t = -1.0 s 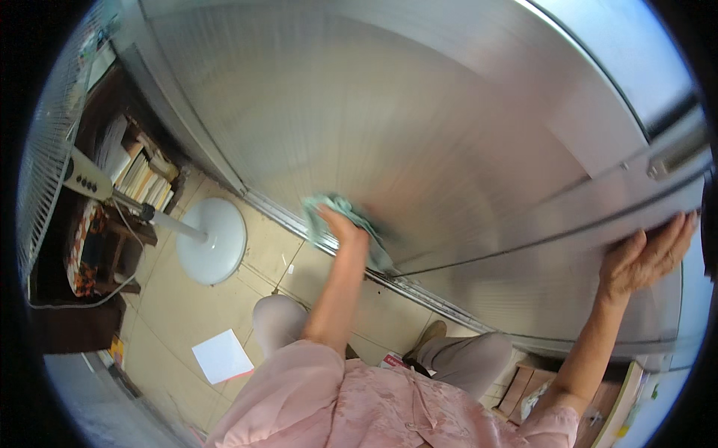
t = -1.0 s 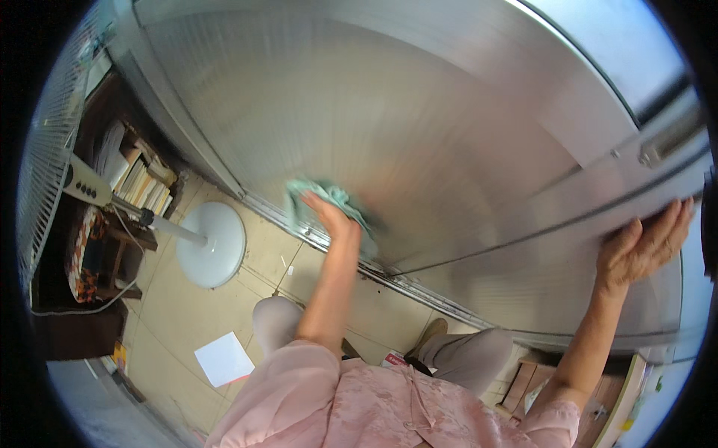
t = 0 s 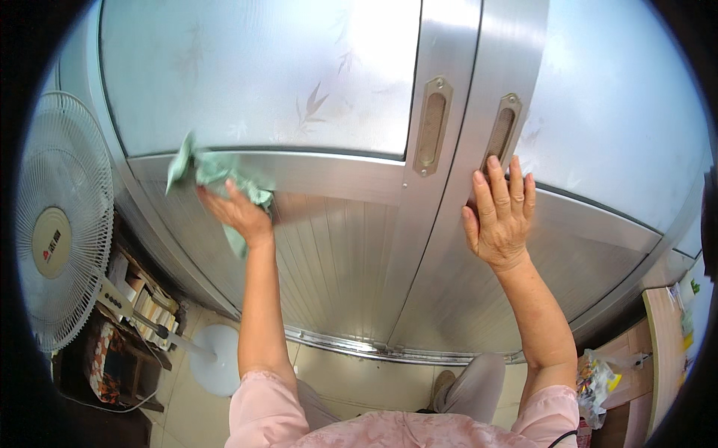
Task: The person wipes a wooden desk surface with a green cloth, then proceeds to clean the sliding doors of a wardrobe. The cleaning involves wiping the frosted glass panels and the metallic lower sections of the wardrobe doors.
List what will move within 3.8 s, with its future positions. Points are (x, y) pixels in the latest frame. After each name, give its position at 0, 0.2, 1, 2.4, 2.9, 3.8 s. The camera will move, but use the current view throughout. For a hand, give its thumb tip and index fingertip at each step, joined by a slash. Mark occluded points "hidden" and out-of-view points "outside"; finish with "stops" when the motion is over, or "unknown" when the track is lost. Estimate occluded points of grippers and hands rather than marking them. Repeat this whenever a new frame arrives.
green cloth: (222, 185) (287, 171) (269, 137) outside (259, 15) (437, 68)
left hand: (244, 180)/(211, 172) (335, 199)/(309, 168) (283, 162)/(254, 129) outside (274, 18)/outside (434, 61)/(453, 22)
right hand: (467, 206)/(474, 170) (467, 206)/(474, 171) (426, 317)/(410, 305) (471, 22)/outside (457, 123)/(442, 105) (510, 101)/(499, 101)

